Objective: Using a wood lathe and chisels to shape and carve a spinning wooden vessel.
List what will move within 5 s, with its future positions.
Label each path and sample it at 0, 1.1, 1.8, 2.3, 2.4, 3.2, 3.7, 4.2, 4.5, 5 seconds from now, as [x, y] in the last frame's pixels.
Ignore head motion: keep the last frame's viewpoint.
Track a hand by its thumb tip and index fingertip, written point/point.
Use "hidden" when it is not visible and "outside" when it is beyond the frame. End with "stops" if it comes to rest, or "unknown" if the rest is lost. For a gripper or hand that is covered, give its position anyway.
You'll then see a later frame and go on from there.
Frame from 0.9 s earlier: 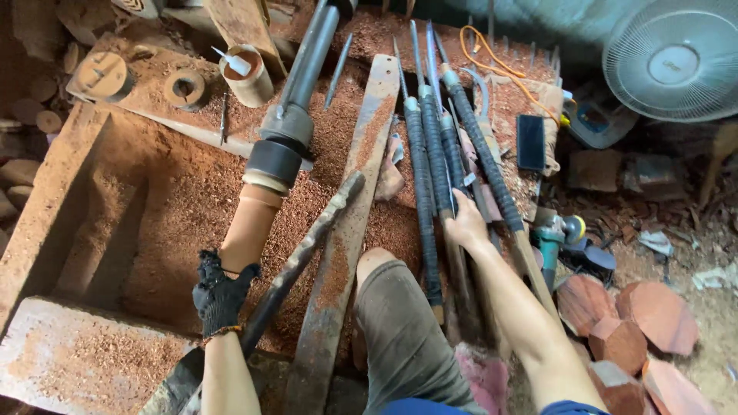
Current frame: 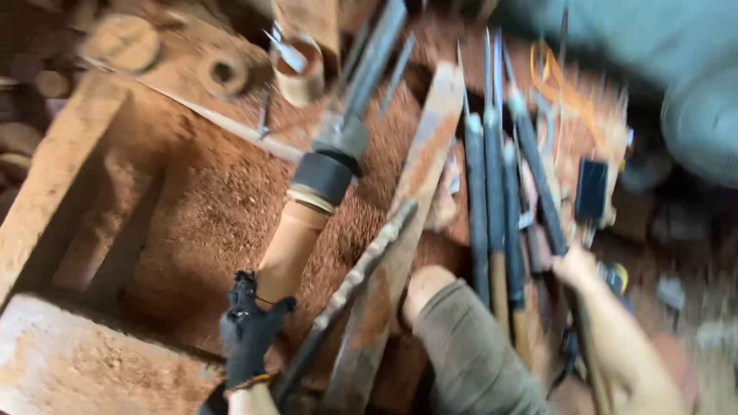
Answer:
long chisel with black-wrapped handle: [539, 179] outside [631, 283] [617, 256] [630, 256] [508, 227] [522, 218] stops
notched metal tool rest bar: [334, 305] [336, 323] [343, 314] [344, 304] [342, 299] [343, 307] stops
left hand: [295, 295]/[243, 268] [335, 343]/[317, 334] [349, 337]/[325, 322] [357, 325]/[324, 301] [357, 318]/[318, 295] [368, 221]/[359, 196] [364, 214]/[354, 198] [362, 212]/[352, 198] stops
right hand: [556, 255]/[573, 239] [666, 251]/[646, 228] [583, 254]/[556, 218] [577, 234]/[550, 205] [598, 245]/[569, 219] [543, 250]/[496, 217] [585, 236]/[527, 202] [588, 241]/[531, 203] [581, 243]/[524, 206] [581, 241]/[523, 206]

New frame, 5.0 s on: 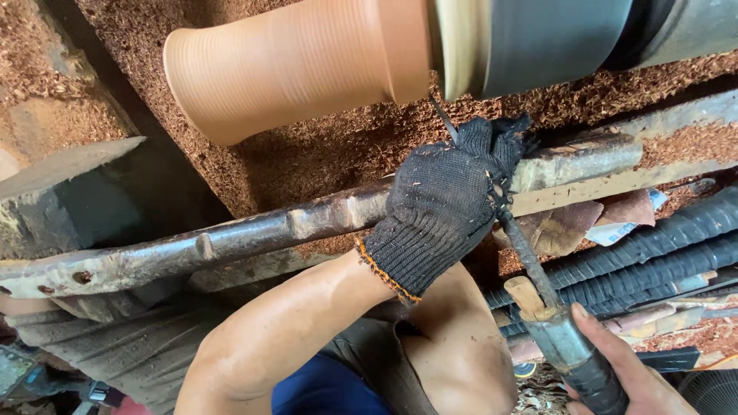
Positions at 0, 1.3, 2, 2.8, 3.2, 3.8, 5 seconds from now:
long chisel with black-wrapped handle: [589, 375] [587, 372] [582, 368] [585, 368] [582, 363] [574, 360] [569, 356]
left hand: [498, 170]/[500, 146] [496, 167]/[496, 140] [503, 149]/[478, 151] [502, 165]/[505, 142] [496, 166]/[501, 141] stops
right hand: [578, 407]/[582, 323] [572, 403]/[578, 318] [570, 397]/[574, 316] [567, 395]/[569, 310] [564, 397]/[567, 315] [550, 387]/[557, 309] [544, 379]/[550, 299]

